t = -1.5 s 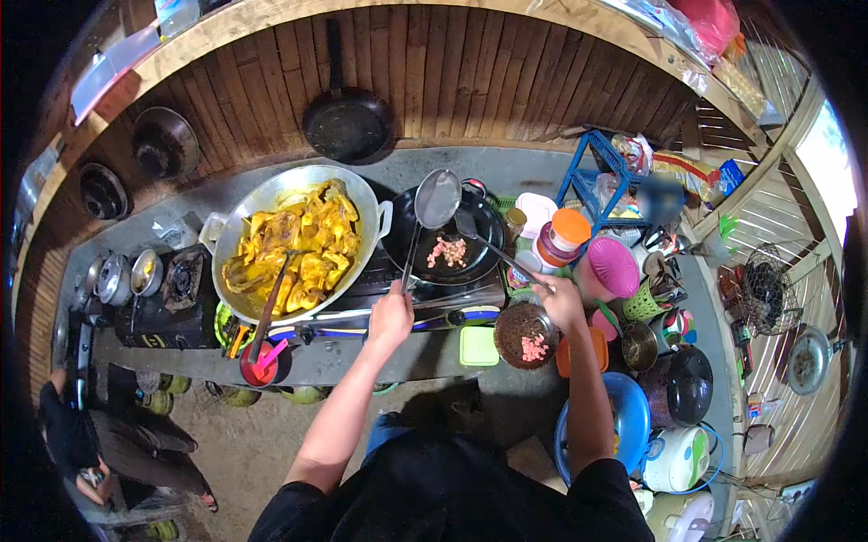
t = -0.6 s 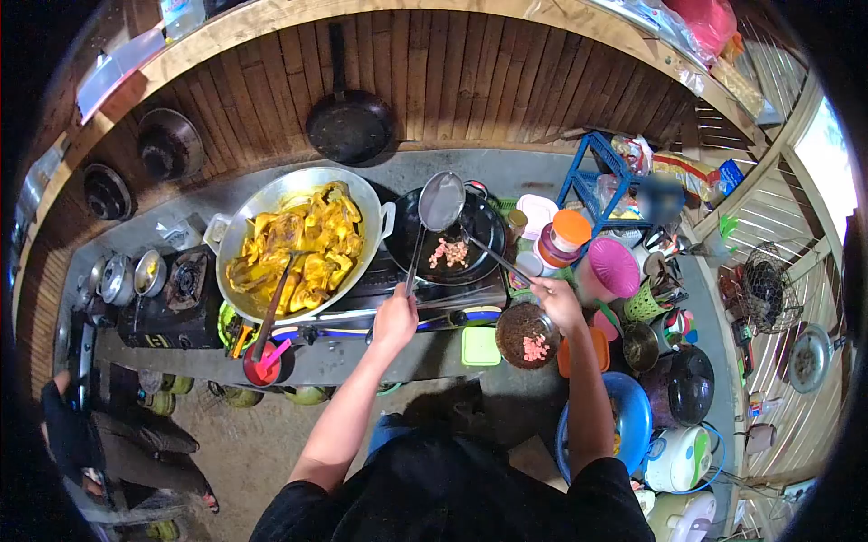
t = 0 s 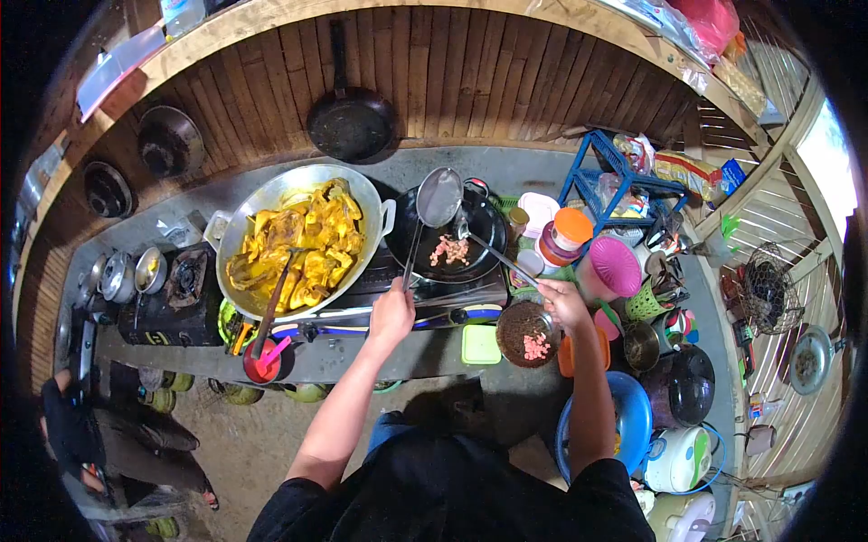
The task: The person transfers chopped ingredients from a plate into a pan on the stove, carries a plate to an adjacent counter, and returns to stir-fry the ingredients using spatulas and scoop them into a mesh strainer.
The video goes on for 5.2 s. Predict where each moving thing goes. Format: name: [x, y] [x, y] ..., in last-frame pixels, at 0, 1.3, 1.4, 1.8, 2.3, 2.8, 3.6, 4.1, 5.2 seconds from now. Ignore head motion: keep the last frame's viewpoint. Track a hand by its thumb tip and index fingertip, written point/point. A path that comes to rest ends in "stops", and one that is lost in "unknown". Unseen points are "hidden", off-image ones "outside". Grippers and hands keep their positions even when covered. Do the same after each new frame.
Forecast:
mesh strainer: [438, 201] [426, 210] [426, 209] [428, 215] [428, 225] [424, 226] [437, 213] [433, 222] [428, 219]
metal spatula: [498, 255] [487, 250] [493, 245] [503, 240] [492, 257] [488, 264] [497, 249] [501, 246] [475, 262]
fried chopped pieces: [450, 251] [460, 252] [464, 248] [457, 247] [445, 250] [444, 250] [455, 250] [459, 250] [436, 263]
left hand: [409, 293]/[402, 288] [399, 297]/[393, 294] [399, 296]/[392, 293] [400, 297]/[393, 294] [395, 303]/[391, 296] [389, 302]/[387, 296] [401, 291]/[399, 284] [397, 296]/[394, 289] [393, 295]/[389, 290]
right hand: [540, 286]/[532, 285] [526, 284]/[516, 268] [531, 282]/[521, 264] [530, 277]/[526, 260] [521, 279]/[521, 280] [516, 280]/[517, 281] [526, 276]/[528, 271] [521, 274]/[526, 275] [508, 287]/[504, 276]

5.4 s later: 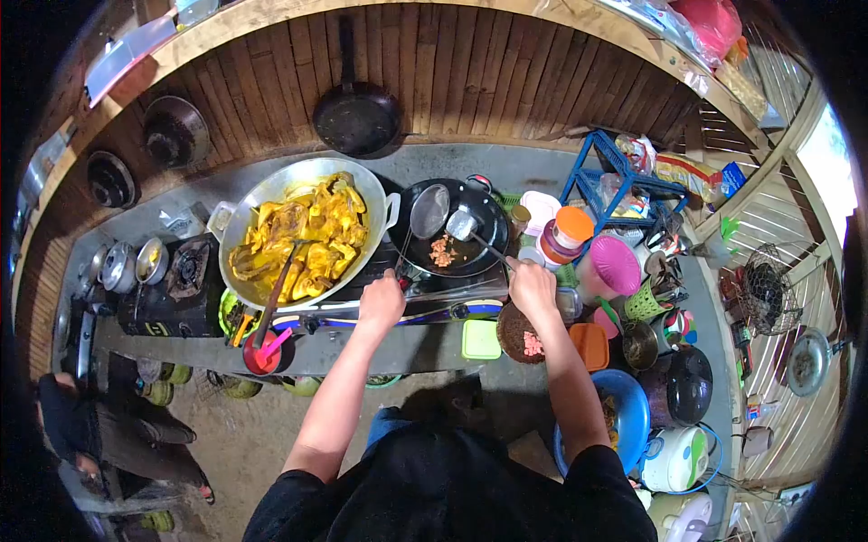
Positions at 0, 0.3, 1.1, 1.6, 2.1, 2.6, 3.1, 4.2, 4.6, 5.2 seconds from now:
metal spatula: [487, 245] [490, 246] [497, 235] [495, 232] [490, 254] [477, 265] [495, 227] [490, 246] [478, 263] [497, 246]
fried chopped pieces: [442, 252] [442, 252] [442, 252] [442, 252] [444, 252] [427, 259] [441, 206] [438, 214] stops
left hand: [392, 288]/[389, 284] [390, 287]/[387, 284] [396, 279]/[388, 276] [395, 282]/[387, 280] [395, 284]/[388, 281] [394, 281]/[386, 278] [409, 280]/[401, 276] [406, 275]/[402, 273] stops
right hand: [515, 273]/[511, 262] [517, 274]/[514, 264] [523, 262]/[520, 252] [525, 256]/[520, 245] [534, 271]/[526, 260] [524, 274]/[517, 266] [532, 257]/[531, 243] [520, 269]/[517, 258] [518, 276]/[513, 266] [548, 262]/[544, 253]

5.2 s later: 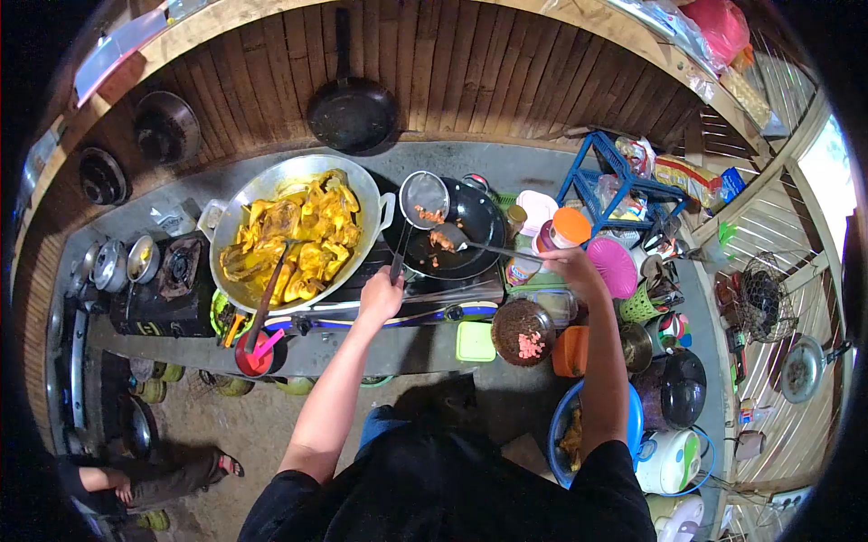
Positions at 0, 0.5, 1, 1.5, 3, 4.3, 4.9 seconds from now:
metal spatula: [494, 249] [499, 220] [496, 239] [478, 254] [502, 231] [473, 264] [505, 222]
right hand: [546, 267]/[541, 257] [530, 262]/[528, 247] [522, 265]/[519, 255] [520, 269]/[515, 260] [528, 259]/[527, 247] [524, 266]/[518, 263] [551, 249]/[548, 241]

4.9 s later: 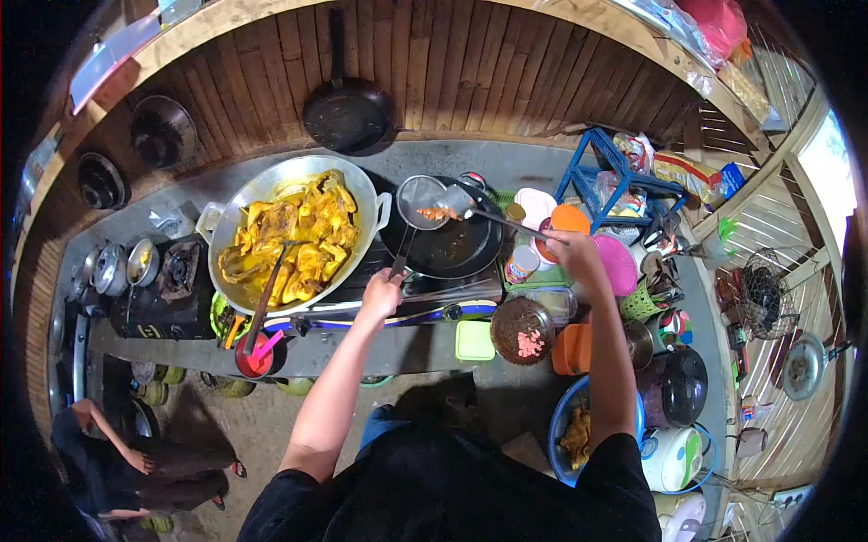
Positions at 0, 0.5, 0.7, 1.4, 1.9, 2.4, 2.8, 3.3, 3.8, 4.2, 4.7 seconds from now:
metal spatula: [502, 221] [499, 209] [510, 222] [471, 228] [459, 251] [475, 269] [504, 235] [497, 232] [485, 257] [482, 256] [473, 255]
left hand: [399, 275]/[403, 276] [403, 274]/[409, 277] [403, 272]/[407, 276] [405, 268]/[408, 275] [401, 273]/[404, 275] [404, 275]/[406, 282] [404, 278]/[407, 281] [408, 284]/[413, 285] [404, 291]/[408, 292] [401, 296]/[406, 295] [400, 299]/[405, 298]
right hand: [549, 247]/[545, 239] [541, 248]/[537, 232] [540, 256]/[539, 241] [498, 248]/[496, 241] [498, 263]/[494, 256] [522, 277]/[516, 271] [555, 259]/[550, 252] [526, 281]/[527, 265] [508, 280]/[510, 272] [505, 280]/[512, 271] [469, 325]/[474, 318]

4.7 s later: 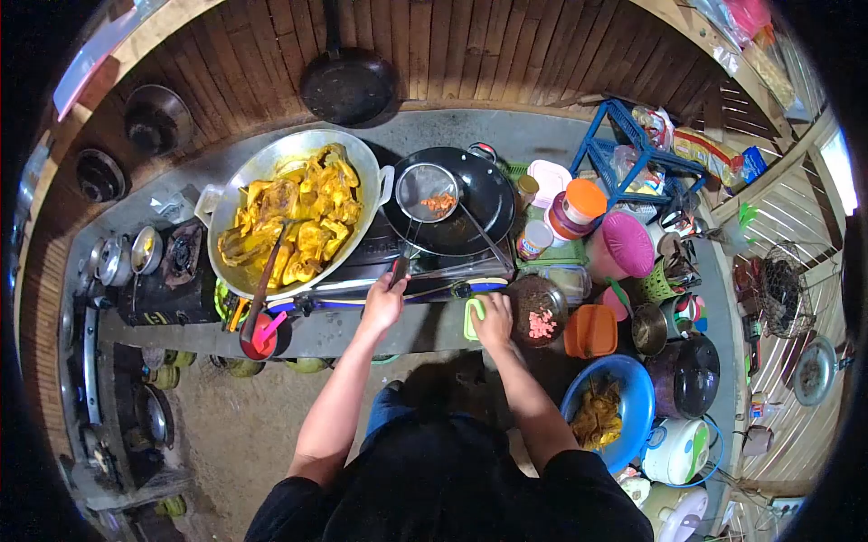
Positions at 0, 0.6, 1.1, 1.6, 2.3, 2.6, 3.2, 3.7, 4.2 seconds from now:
mesh strainer: [426, 196] [428, 196] [425, 194] [433, 191] [438, 175] [447, 180] [451, 179] [452, 183] [447, 175]
metal spatula: [483, 234] [483, 234] [483, 234] [484, 226] [526, 205] [514, 215] [517, 199] [515, 212] [515, 200]
fried chopped pieces: [438, 203] [440, 203] [438, 203] [444, 197] [451, 181] [458, 185] [460, 187] [459, 190] [456, 181]
left hand: [404, 279]/[409, 278] [406, 280]/[409, 278] [405, 277]/[408, 276] [409, 273]/[415, 274] [414, 257]/[422, 258] [422, 259]/[430, 258] [424, 261]/[433, 256] stops
right hand: [477, 305]/[483, 298] [459, 295]/[468, 297] [476, 275]/[484, 270] [509, 242]/[510, 248] [555, 264]/[558, 252] [545, 275]/[547, 261] [550, 262]/[555, 246] stops

